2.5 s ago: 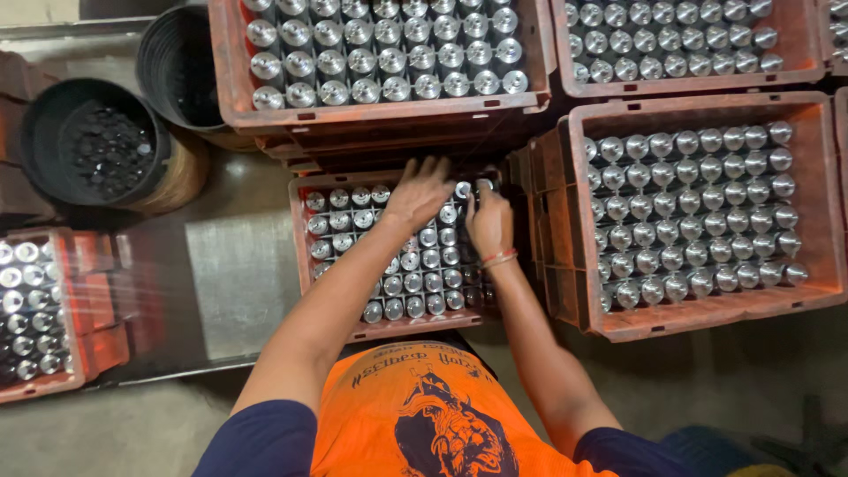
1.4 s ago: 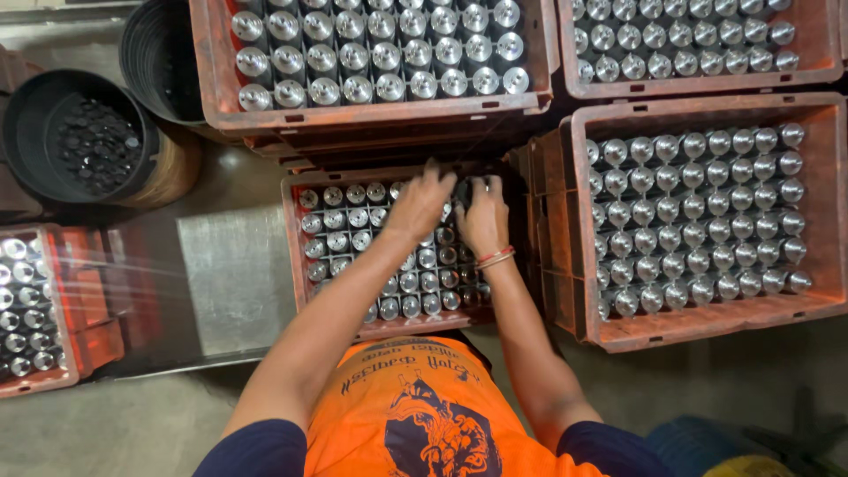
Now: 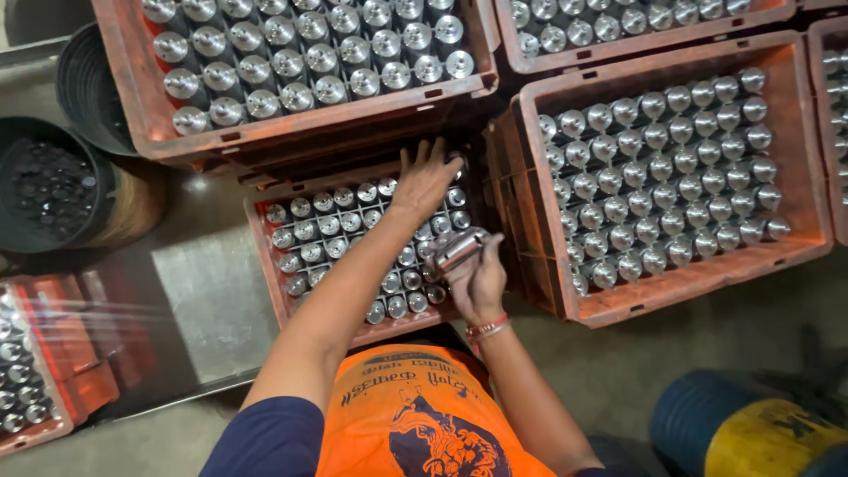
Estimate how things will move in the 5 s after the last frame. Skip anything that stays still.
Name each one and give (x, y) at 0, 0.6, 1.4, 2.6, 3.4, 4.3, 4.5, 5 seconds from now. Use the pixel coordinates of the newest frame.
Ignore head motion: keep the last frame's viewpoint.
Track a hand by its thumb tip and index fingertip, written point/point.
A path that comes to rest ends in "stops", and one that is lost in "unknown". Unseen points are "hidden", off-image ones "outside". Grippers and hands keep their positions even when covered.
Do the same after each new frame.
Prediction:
shiny metal cylinder: (460, 248) (459, 196) hidden hidden hidden hidden hidden hidden
shiny metal cylinder: hidden hidden hidden hidden (404, 203) (419, 208) (423, 224) (426, 196)
left hand: (441, 175)/(454, 162) (449, 170)/(453, 164) (445, 175)/(435, 149) (395, 228)/(415, 217) (409, 230)/(410, 221) (425, 209)/(419, 197) (414, 188)/(410, 191) (436, 219)/(437, 204)
right hand: (473, 232)/(467, 228) (458, 192)/(456, 189) (459, 188)/(458, 190) (454, 197)/(466, 175) (474, 197)/(476, 196) (469, 219)/(469, 197) (477, 207)/(473, 189) (465, 213)/(454, 197)

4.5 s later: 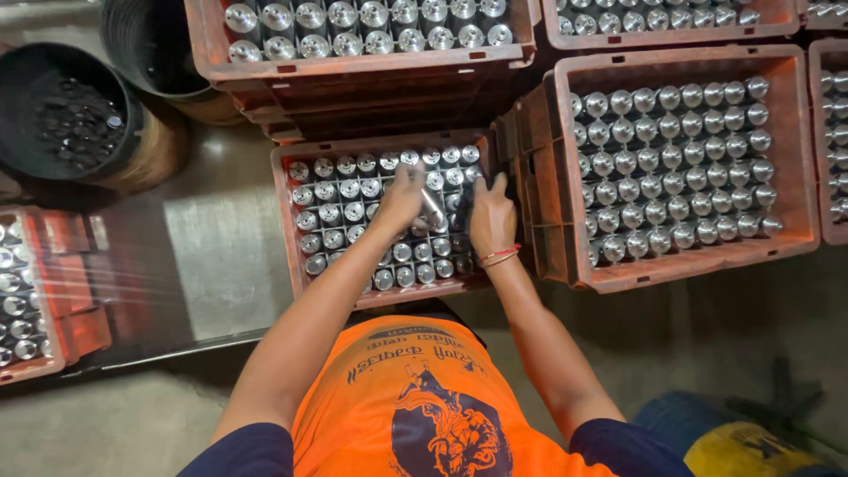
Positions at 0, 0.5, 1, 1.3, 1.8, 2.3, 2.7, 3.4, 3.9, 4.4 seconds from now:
shiny metal cylinder: (432, 208) (436, 182) hidden hidden hidden hidden hidden hidden hidden hidden
shiny metal cylinder: hidden hidden (476, 182) (473, 206) (463, 199) hidden hidden hidden hidden hidden
shiny metal cylinder: hidden hidden hidden hidden hidden (458, 227) (480, 228) (444, 231) hidden hidden
left hand: (428, 171)/(422, 176) (444, 205)/(447, 191) (443, 213)/(448, 193) (351, 231)/(340, 216) (328, 260)/(318, 239) (330, 269)/(326, 250) (292, 253)/(308, 248) (335, 276)/(338, 259) (342, 266)/(335, 260) (349, 265)/(341, 251)
right hand: (485, 197)/(483, 179) (472, 202)/(463, 186) (481, 187)/(478, 189) (483, 188)/(473, 189) (458, 201)/(461, 186) (452, 229)/(461, 217) (502, 216)/(485, 213) (431, 231)/(443, 223) (435, 226)/(443, 214) (428, 233)/(444, 218)

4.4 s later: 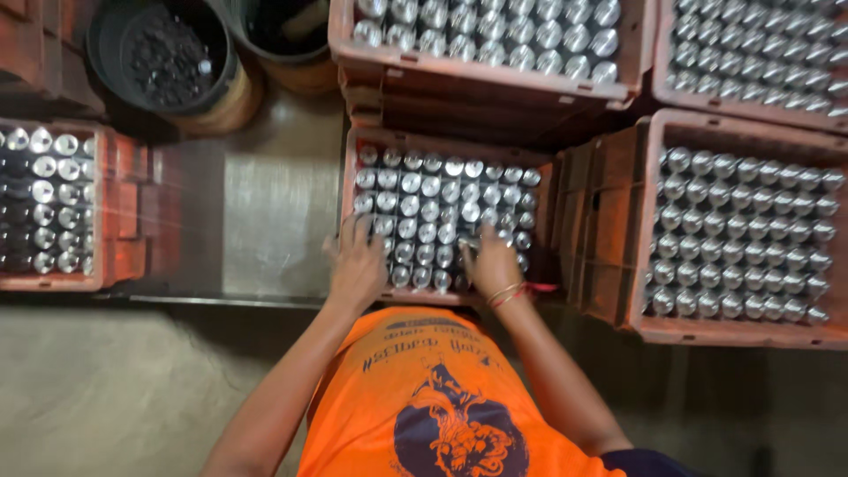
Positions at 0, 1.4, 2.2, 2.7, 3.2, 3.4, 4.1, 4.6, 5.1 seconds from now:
shiny metal cylinder: hidden hidden (472, 257) (476, 264) (493, 260) hidden hidden hidden hidden
shiny metal cylinder: hidden hidden hidden hidden hidden (484, 263) (489, 267) (503, 246) hidden
left hand: (381, 255)/(376, 240) (402, 259)/(406, 245) (406, 261)/(409, 251) (422, 260)/(429, 250) (423, 248)/(408, 225) (421, 269)/(413, 247) (414, 286)/(418, 278) (412, 237)/(427, 257) (425, 287)/(426, 275)
right hand: (461, 242)/(480, 232) (458, 263)/(470, 243) (468, 260)/(478, 250) (464, 266)/(482, 247) (488, 262)/(500, 249) (476, 267)/(491, 257) (480, 272)/(503, 255) (498, 240)/(512, 239) (556, 242)/(532, 238)

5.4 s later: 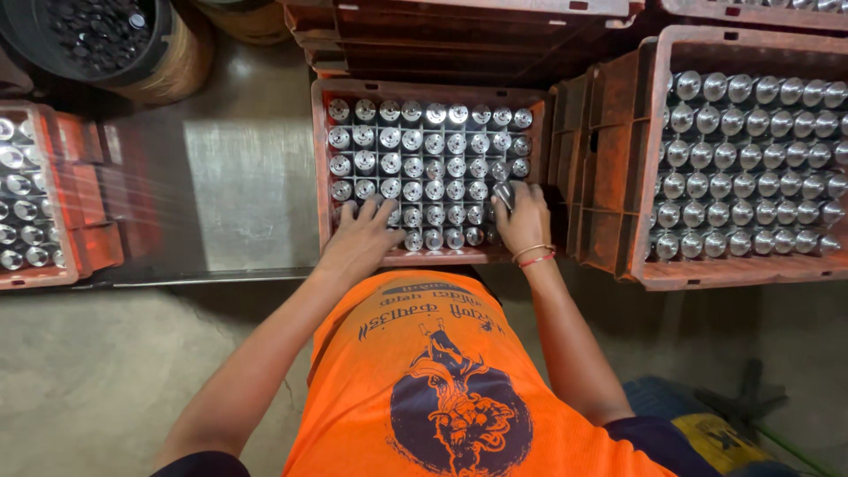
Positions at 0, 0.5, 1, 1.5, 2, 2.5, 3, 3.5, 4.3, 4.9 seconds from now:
shiny metal cylinder: hidden hidden (532, 188) (550, 210) (522, 190) hidden hidden hidden hidden hidden
left hand: (387, 244)/(396, 237) (382, 223)/(390, 216) (412, 248)/(393, 239) (409, 245)/(399, 236) (403, 242)/(390, 222) (375, 245)/(367, 232) (372, 243)/(370, 224) (382, 245)/(375, 231) (341, 223)/(339, 216) (338, 232)/(333, 226)
right hand: (492, 192)/(507, 180) (521, 191)/(527, 189) (531, 191)/(533, 187) (563, 204)/(542, 196) (514, 199)/(528, 188) (505, 216)/(519, 206) (516, 209)/(523, 201) (511, 221)/(530, 205) (476, 237)/(495, 227) (517, 233)/(511, 221)

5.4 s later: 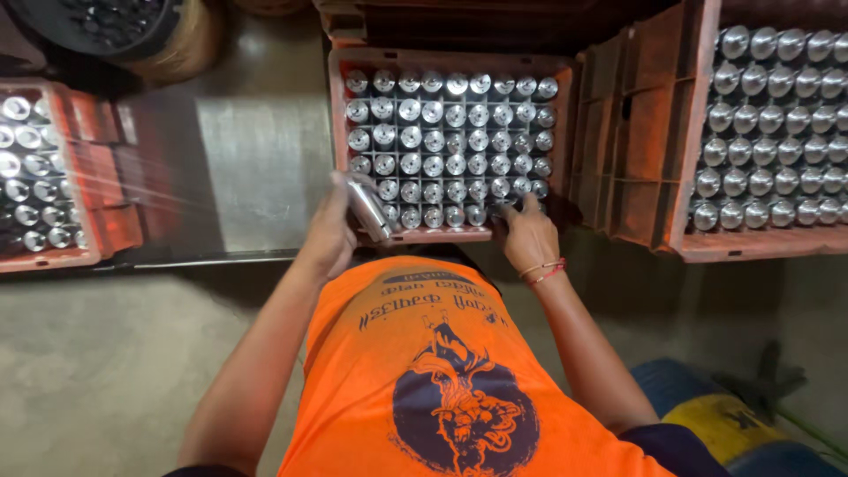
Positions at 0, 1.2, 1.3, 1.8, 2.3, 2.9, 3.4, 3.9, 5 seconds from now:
shiny metal cylinder: hidden (538, 212) (533, 216) (465, 219) hidden hidden hidden hidden hidden
shiny metal cylinder: hidden hidden hidden hidden (533, 211) (525, 211) (561, 287) (525, 249) (512, 227)
left hand: (343, 178)/(365, 180) (412, 221)/(415, 209) (434, 220)/(443, 209) (436, 221)/(445, 208) (443, 219)/(445, 196) (454, 221)/(460, 208) (448, 221)/(453, 212) (503, 193)/(516, 185) (522, 192)/(527, 184)
right hand: (495, 220)/(502, 209) (565, 191)/(536, 196) (528, 192)/(517, 194) (461, 230)/(467, 218) (537, 215)/(536, 211) (528, 217)/(523, 213) (597, 279)/(565, 264) (516, 253)/(536, 234) (516, 237)/(519, 228)

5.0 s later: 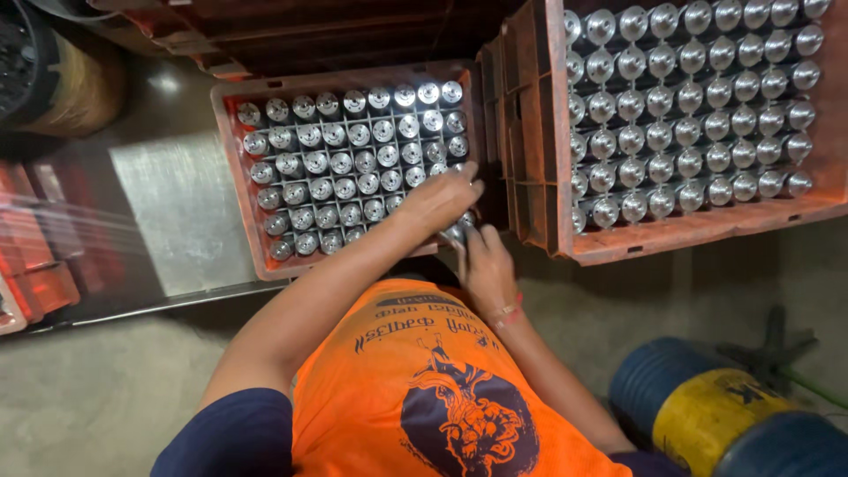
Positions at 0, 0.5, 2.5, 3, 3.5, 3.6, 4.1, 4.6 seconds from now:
handful of small black caps: hidden hidden (73, 38) (38, 43) (69, 65) (159, 113) (344, 239) (329, 271)
left hand: (464, 196)/(469, 187) (352, 175)/(342, 154) (77, 12)/(87, 31) outside (29, 16)/(48, 29) (132, 69)/(154, 86) (327, 215)/(344, 217) (320, 244)/(334, 242)
right hand: (462, 242)/(466, 233) (457, 225)/(466, 215) unknown

